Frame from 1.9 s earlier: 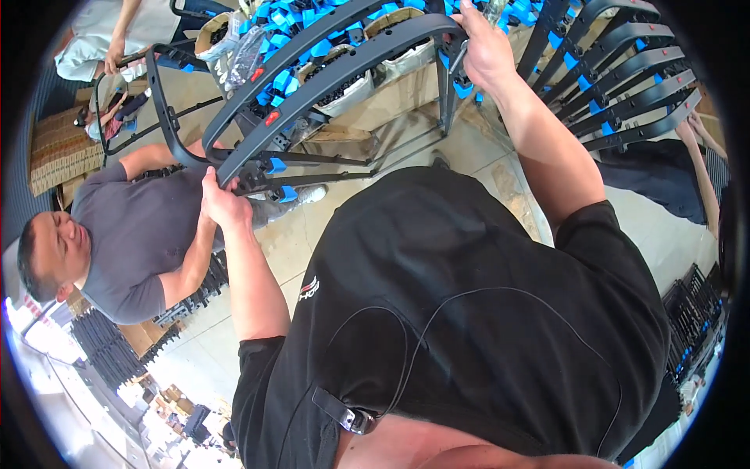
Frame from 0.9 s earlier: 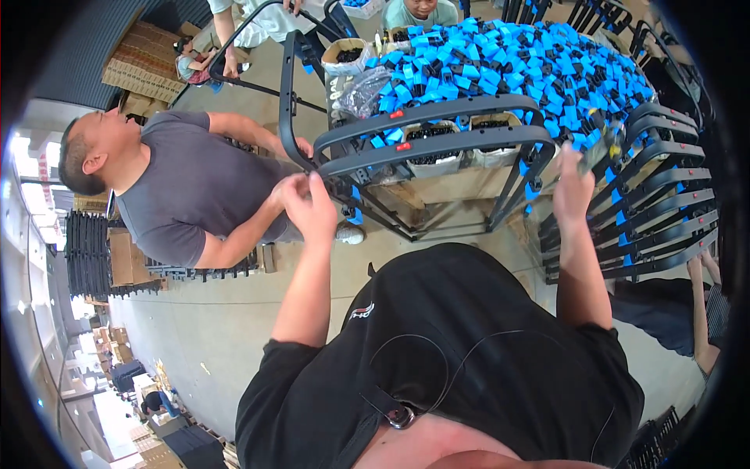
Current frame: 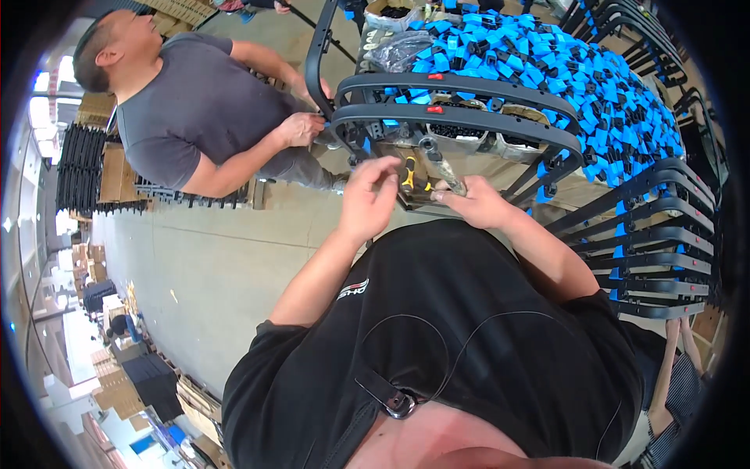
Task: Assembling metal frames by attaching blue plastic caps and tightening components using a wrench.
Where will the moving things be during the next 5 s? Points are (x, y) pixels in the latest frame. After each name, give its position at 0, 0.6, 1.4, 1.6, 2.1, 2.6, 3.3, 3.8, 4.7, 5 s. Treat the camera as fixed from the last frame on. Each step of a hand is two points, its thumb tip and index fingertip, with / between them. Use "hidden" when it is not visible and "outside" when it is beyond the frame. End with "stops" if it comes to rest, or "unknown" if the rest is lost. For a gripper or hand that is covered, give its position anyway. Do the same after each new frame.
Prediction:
silver combination wrench: (445, 170) (432, 196) (434, 229) (432, 225) (405, 206) (365, 189) (357, 197) (377, 174) (365, 199) (368, 200)
yellow and black T-handle hex key: (412, 182) (318, 179) (341, 165) (342, 165) (340, 164) stops
left hand: (400, 182)/(398, 163) (321, 179)/(321, 179) (336, 155)/(341, 159) (337, 154)/(344, 154) (345, 154)/(347, 155) (343, 155)/(345, 156) stops
right hand: (436, 196)/(437, 198) (421, 206)/(426, 198) (422, 230)/(429, 230) (420, 230)/(429, 230) (395, 201)/(399, 204) (359, 183)/(367, 185) (355, 178)/(357, 184) (369, 183)/(374, 182) (355, 189)/(363, 195) (358, 197)/(367, 201)

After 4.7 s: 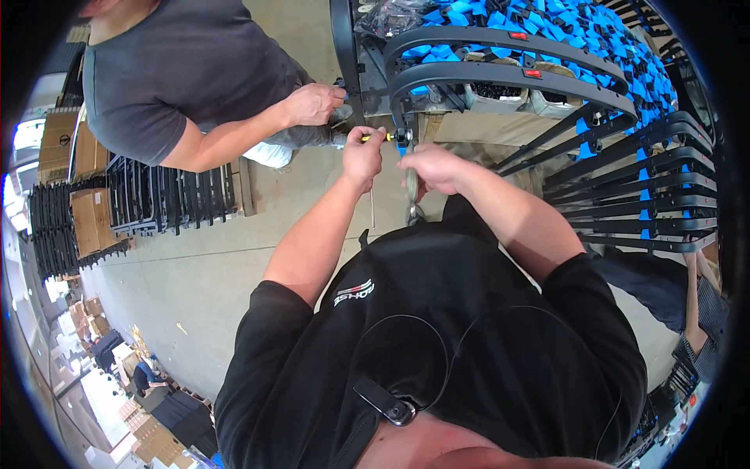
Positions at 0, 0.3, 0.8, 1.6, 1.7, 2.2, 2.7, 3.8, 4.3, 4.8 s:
silver combination wrench: (412, 178) (414, 179) (419, 171) (413, 173) (413, 170) (485, 179) (504, 194) (572, 172) (587, 171) (589, 171)
yellow and black T-handle hex key: (370, 142) (368, 143) (372, 141) (371, 141) (372, 141) (350, 143) (479, 153) (601, 150) stops
left hand: (384, 128)/(376, 134) (381, 131)/(375, 137) (384, 128)/(377, 134) (390, 158)/(383, 159) (389, 157)/(383, 159) (353, 142)/(354, 149) (472, 170)/(476, 169) (585, 158)/(581, 157) (598, 161)/(594, 162) (599, 158)/(595, 162)
right hand: (401, 168)/(407, 174) (404, 177)/(410, 181) (406, 176)/(419, 163) (405, 185)/(414, 185) (405, 185)/(414, 183) (476, 173)/(475, 172) (506, 180)/(499, 174) (609, 144)/(599, 143) (599, 139)/(592, 144) (604, 143)/(594, 140)

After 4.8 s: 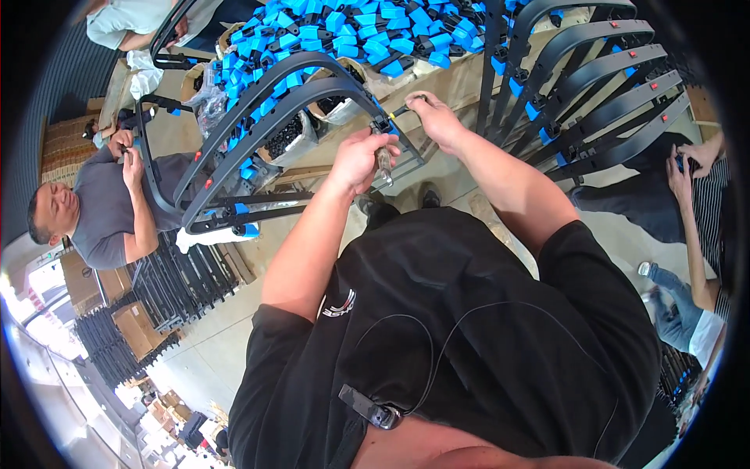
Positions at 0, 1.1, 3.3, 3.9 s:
silver combination wrench: (383, 156) (383, 148) (415, 119) (430, 118)
yellow and black T-handle hex key: (414, 107) (411, 109) (429, 94) (429, 91)
left hand: (386, 135)/(393, 138) (394, 136)/(395, 144) (425, 140)/(418, 145) (437, 113)/(439, 117)

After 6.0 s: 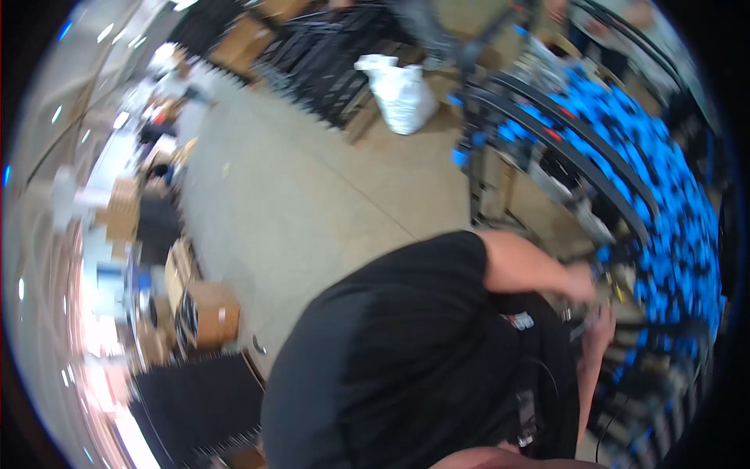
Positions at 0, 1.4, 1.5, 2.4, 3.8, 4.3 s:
black metal frame with blue hinged caps: (562, 147) (562, 147) (562, 147) (564, 159) (559, 169) (560, 165)
silver combination wrench: (574, 299) (536, 174) stops
yellow and black T-handle hex key: (616, 293) (564, 157) stops
left hand: (583, 293)/(582, 289) (449, 170)/(445, 161) (457, 162)/(450, 153) (448, 162)/(444, 164) (459, 169)/(455, 162) (458, 167)/(452, 165)
right hand: (597, 299)/(601, 292) (562, 249)/(564, 260) (575, 268)/(581, 283) (587, 261)/(595, 269) (581, 286)/(577, 298) (601, 276)/(590, 274)

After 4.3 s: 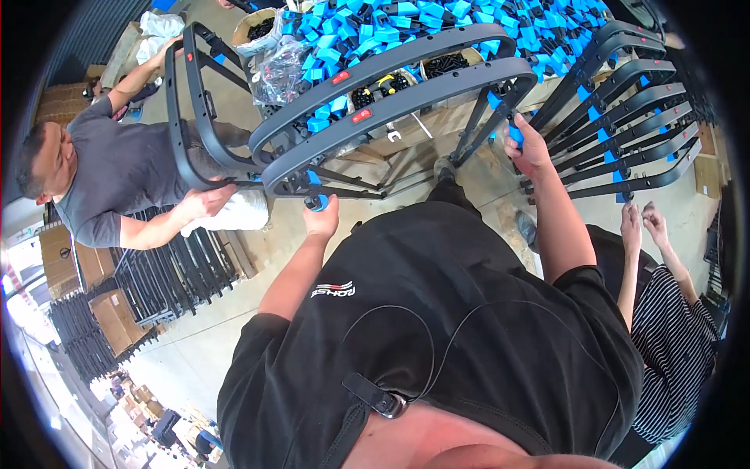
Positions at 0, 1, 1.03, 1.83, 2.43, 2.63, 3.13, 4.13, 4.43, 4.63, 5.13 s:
silver combination wrench: (391, 129) (416, 136) (426, 146) (546, 156) (512, 138) (503, 143) (485, 159) (501, 156) (516, 156) (524, 158) (517, 154)
yellow and black T-handle hex key: (388, 86) (404, 121) (418, 140) (498, 133) (552, 145) (548, 151) (558, 121) (547, 112) stops
left hand: (333, 195)/(327, 198) (344, 215)/(334, 212) (349, 218)/(341, 214) (470, 131)/(472, 121) (531, 164)/(513, 150) (506, 143)/(495, 143) (484, 133)/(483, 140) (503, 137)/(493, 134) (516, 139)/(507, 133) (522, 144)/(511, 135) (518, 156)/(487, 120)
right hand: (520, 117)/(510, 125) (415, 143)/(424, 124) (424, 157)/(433, 143) (526, 162)/(526, 156) (512, 159)/(507, 150) (516, 160)/(505, 148) (535, 114)/(530, 113) (529, 99)/(521, 106) (529, 101)/(520, 107) (529, 98)/(520, 104) (522, 102)/(520, 113)

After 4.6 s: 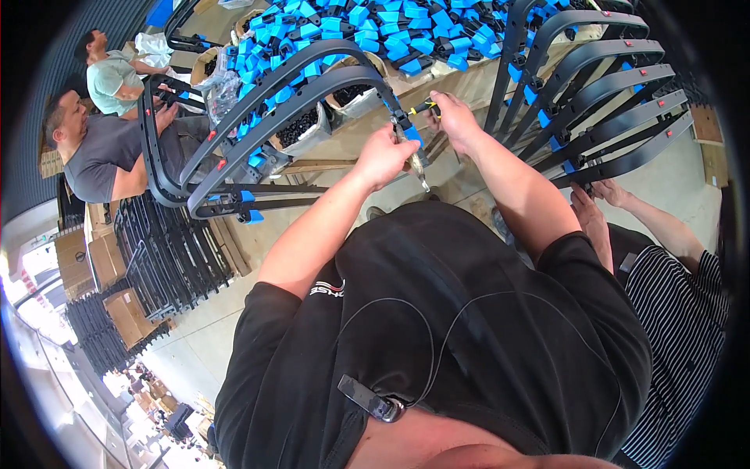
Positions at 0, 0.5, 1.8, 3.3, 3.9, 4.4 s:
silver combination wrench: (414, 159) (411, 156) (404, 153) (177, 178) (173, 168) (171, 173)
yellow and black T-handle hex key: (428, 108) (432, 109) (430, 107) (163, 155) (170, 146) (168, 151)
left hand: (417, 145)/(411, 136) (420, 157)/(387, 125) (412, 137)/(411, 142) (178, 162)/(186, 160) stops
right hand: (434, 92)/(428, 100) (425, 98)/(427, 110) (418, 103)/(436, 112) (403, 119)/(424, 110) (409, 116)/(419, 124) (402, 129)/(416, 129)

